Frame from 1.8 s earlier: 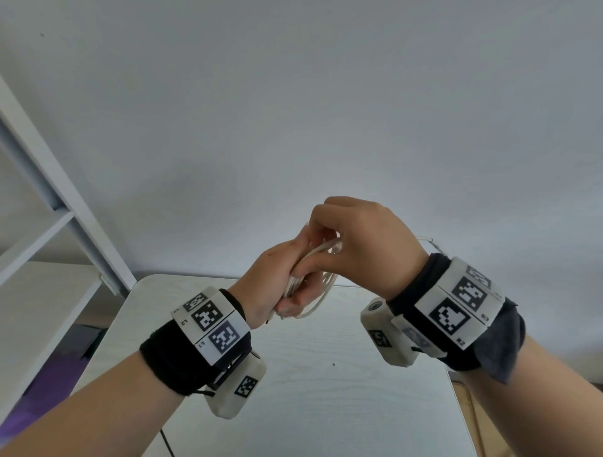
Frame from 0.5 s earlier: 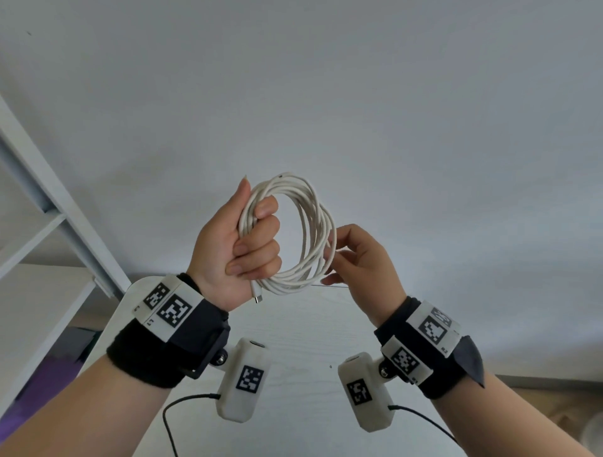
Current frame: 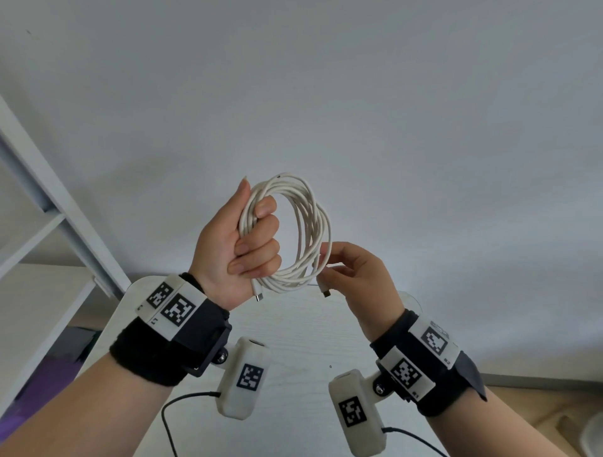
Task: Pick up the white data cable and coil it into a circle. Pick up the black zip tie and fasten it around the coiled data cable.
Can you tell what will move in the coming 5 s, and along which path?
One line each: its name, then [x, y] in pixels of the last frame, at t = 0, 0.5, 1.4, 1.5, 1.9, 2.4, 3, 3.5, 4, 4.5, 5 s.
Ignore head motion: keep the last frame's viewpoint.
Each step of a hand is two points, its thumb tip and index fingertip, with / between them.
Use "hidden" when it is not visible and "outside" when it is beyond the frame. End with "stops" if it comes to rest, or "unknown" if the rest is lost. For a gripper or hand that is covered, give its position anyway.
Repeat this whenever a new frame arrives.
white data cable: [287, 234] [295, 245] [300, 265] [302, 269] [308, 269] [297, 281] [281, 326] [225, 379] [177, 396] [143, 404] [137, 403]
left hand: [249, 181]/[261, 216] [256, 190]/[269, 230] [277, 213]/[287, 255] [280, 215]/[291, 258] [279, 217]/[294, 261] [250, 246]/[275, 287] [291, 299]/[287, 272] [229, 328]/[219, 348] [176, 346]/[187, 346] [129, 366]/[139, 367] [130, 359]/[134, 368]
right hand: [321, 275]/[311, 256] [312, 283]/[310, 263] [301, 278]/[304, 262] [301, 282]/[295, 272] [313, 257]/[287, 267] [312, 257]/[314, 272] [283, 292]/[285, 292] [215, 345]/[218, 311] [181, 372]/[167, 328] [194, 322]/[192, 321] [182, 347]/[176, 340]

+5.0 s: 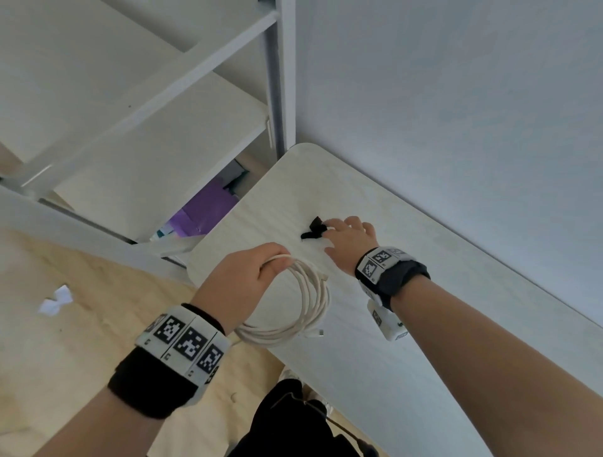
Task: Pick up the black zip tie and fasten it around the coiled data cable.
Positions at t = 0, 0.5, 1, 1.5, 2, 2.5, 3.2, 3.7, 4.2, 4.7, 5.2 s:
white data cable: [287, 302] [336, 293] outside outside outside outside outside outside outside outside outside
black cable tie strap: [315, 228] [389, 212] outside outside outside outside outside outside outside outside outside
left hand: [299, 254]/[291, 256] [344, 238]/[346, 243] outside unknown
right hand: [326, 245]/[321, 232] [390, 230]/[387, 188] [572, 300]/outside outside outside outside unknown

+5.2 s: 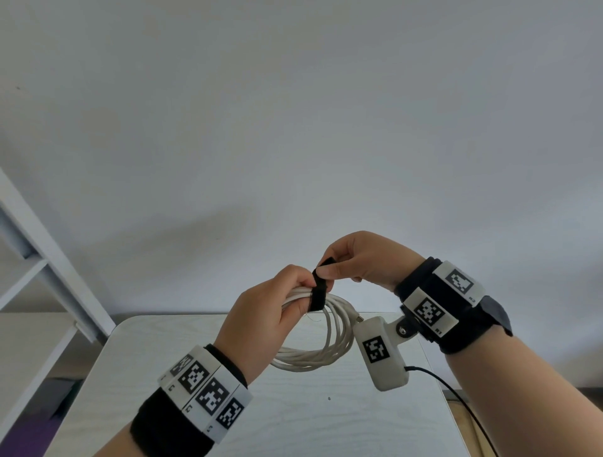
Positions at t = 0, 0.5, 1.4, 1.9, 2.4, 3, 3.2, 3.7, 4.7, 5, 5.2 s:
white data cable: [314, 331] [308, 334] [309, 337] [310, 321] [308, 325] [305, 325] [305, 329] [301, 338] [293, 364] [282, 392] [278, 404]
black cable tie strap: [319, 286] [315, 285] [321, 274] [310, 272] [313, 282] [310, 278] [310, 284] [306, 297] [300, 333] [288, 363] [284, 375]
left hand: [314, 297]/[319, 288] [308, 297]/[319, 287] [311, 281]/[317, 287] [298, 261]/[300, 269] [306, 265]/[302, 275] [303, 265]/[301, 275] [304, 272]/[302, 280] [297, 283]/[297, 292] [278, 355]/[281, 337] [264, 385]/[269, 372] [258, 396]/[266, 391]
right hand: [312, 272]/[316, 282] [310, 270]/[310, 278] [324, 250]/[330, 255] [307, 271]/[319, 274] [318, 294]/[322, 303] [303, 292]/[308, 297] [311, 291]/[320, 289] [302, 299]/[301, 297] [297, 331]/[292, 328] [286, 361]/[282, 360] [283, 375]/[279, 373]

